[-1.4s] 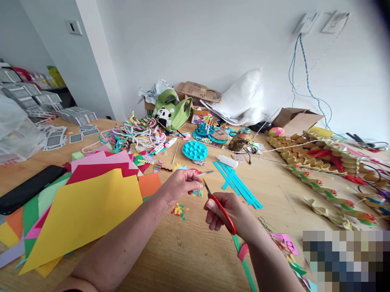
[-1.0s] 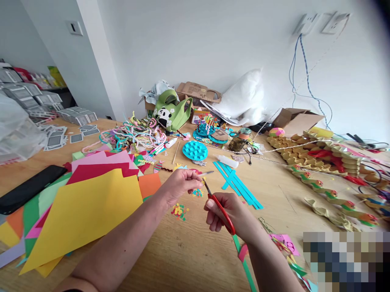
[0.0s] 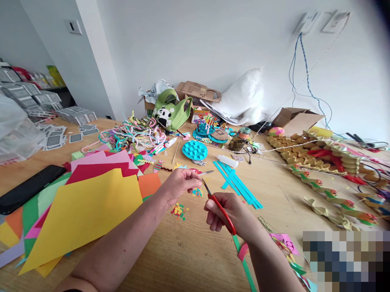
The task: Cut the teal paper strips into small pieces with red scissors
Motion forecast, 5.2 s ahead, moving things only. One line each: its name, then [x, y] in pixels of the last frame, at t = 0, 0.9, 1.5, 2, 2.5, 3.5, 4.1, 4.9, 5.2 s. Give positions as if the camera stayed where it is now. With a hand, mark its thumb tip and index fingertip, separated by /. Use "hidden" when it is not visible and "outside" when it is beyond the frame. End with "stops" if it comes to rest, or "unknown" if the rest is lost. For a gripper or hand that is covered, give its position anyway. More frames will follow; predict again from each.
red-handled scissors: [219, 207] [220, 207] [220, 208] [224, 205] [235, 203] [223, 208] [233, 194] stops
small yellow paper piece: [203, 180] [203, 179] [204, 180] hidden hidden [202, 183] [206, 185] [212, 196] [212, 194]
left hand: [203, 184]/[202, 185] [204, 184]/[203, 186] [204, 184]/[202, 185] [202, 198]/[202, 197] [176, 210]/[178, 213] [206, 187]/[204, 185] [216, 189]/[208, 186] [216, 198]/[210, 198] [214, 193]/[211, 195]
right hand: [202, 201]/[208, 212] [202, 201]/[209, 212] [202, 203]/[210, 214] [205, 201]/[215, 210] [217, 200]/[224, 212] [210, 204]/[209, 215] [211, 190]/[217, 189] stops

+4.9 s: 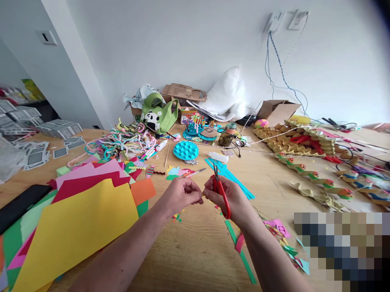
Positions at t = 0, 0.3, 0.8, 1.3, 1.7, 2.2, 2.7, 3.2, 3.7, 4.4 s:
red-handled scissors: [221, 191] [222, 190] [216, 193] [208, 199] [208, 199] [208, 199] [207, 199] [209, 199] [210, 199] [211, 201]
small yellow paper piece: [203, 194] [202, 192] [199, 187] [195, 177] stops
left hand: [206, 196]/[202, 196] [204, 191]/[201, 193] [199, 182]/[198, 185] [196, 177]/[194, 178] [197, 178]/[194, 179] stops
right hand: [201, 192]/[208, 190] [202, 189]/[208, 188] [201, 188]/[201, 192] [193, 194]/[198, 202] [193, 194]/[199, 204] [192, 196]/[199, 204] [191, 196]/[199, 204] [192, 197]/[200, 205] stops

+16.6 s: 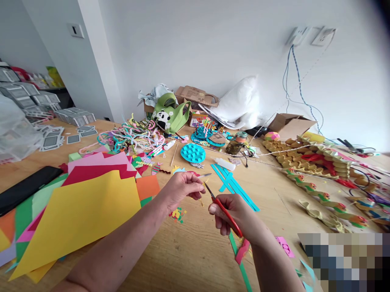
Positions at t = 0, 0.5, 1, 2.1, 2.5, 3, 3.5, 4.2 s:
right hand: [204, 208]/[216, 215] [205, 211]/[215, 218] [204, 212]/[215, 217] [206, 201]/[208, 212] [204, 199]/[207, 210] stops

